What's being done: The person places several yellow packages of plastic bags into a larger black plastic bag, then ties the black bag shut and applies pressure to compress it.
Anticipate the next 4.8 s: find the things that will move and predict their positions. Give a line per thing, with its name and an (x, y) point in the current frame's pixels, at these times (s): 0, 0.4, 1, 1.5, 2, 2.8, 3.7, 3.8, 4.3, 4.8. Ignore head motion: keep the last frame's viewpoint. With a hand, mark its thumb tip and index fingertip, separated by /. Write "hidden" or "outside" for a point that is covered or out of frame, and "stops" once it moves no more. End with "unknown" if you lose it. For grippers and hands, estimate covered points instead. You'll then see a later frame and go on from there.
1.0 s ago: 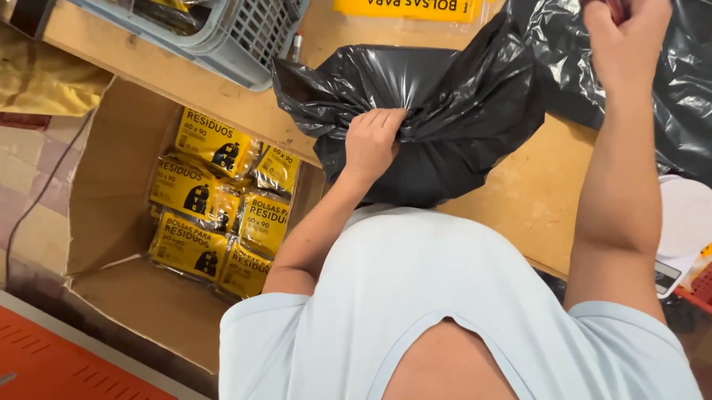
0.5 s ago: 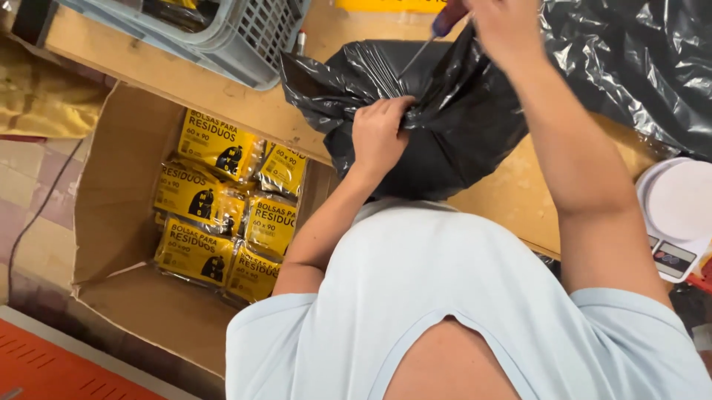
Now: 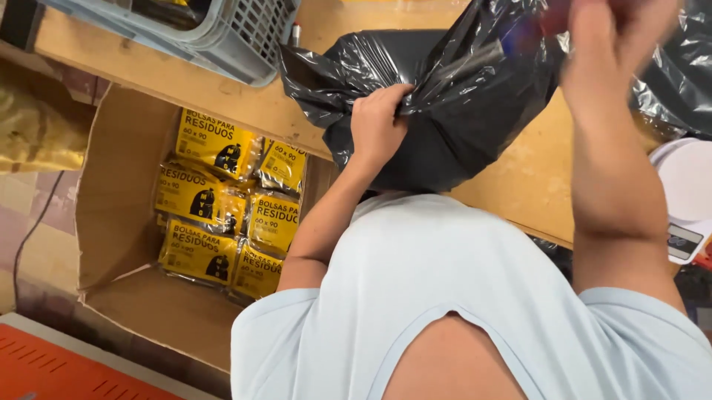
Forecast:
filled black plastic bag: (423, 102) (420, 105) (429, 103) (420, 105) (411, 102) (409, 98) (418, 100) (418, 99) (410, 103) (410, 105)
screwdriver with red and blue handle: (466, 105) (478, 173) (448, 153) (585, 85) (536, 32) hidden (542, 43) stops
left hand: (396, 116)/(411, 88) (395, 108)/(407, 93) (400, 99)/(402, 85) (394, 96)/(393, 86) (394, 94)/(386, 73) (403, 96)/(410, 104) (385, 104)/(384, 105) (384, 106)/(382, 104) (384, 113)/(371, 112) (368, 96)/(357, 113)

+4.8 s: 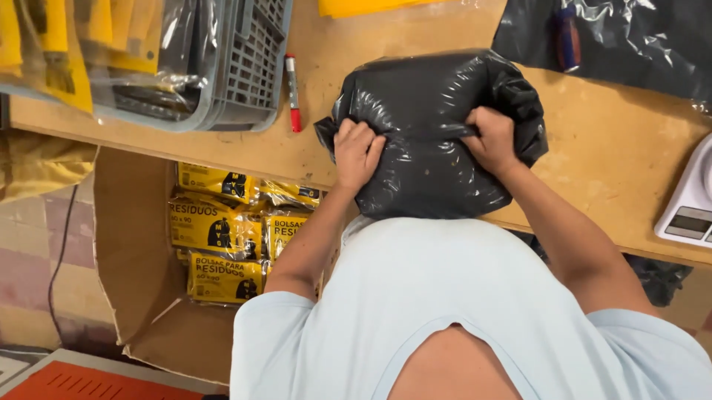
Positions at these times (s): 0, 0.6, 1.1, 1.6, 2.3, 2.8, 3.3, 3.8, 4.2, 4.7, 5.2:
filled black plastic bag: (429, 136) (434, 143) (438, 146) (437, 141) (433, 132) (429, 136) (431, 139) (431, 158) (432, 164) (441, 169) (453, 143)
left hand: (383, 136)/(372, 151) (401, 157)/(399, 150) (395, 148)/(394, 150) (382, 141)/(384, 141) (375, 142)/(360, 148) (377, 146)/(359, 152) (380, 137)/(332, 112) (392, 155)/(353, 151) (395, 166)/(361, 172) (414, 201)/(393, 206) (508, 173)/(500, 181)
right hand: (458, 128)/(471, 127) (464, 124)/(473, 130) (478, 136)/(473, 137) (479, 117)/(476, 119) (466, 131)/(482, 130) (463, 134)/(483, 132) (469, 114)/(526, 79) (458, 161)/(492, 146) (487, 174)/(496, 227) (508, 107)/(517, 127) (409, 108)/(440, 125)

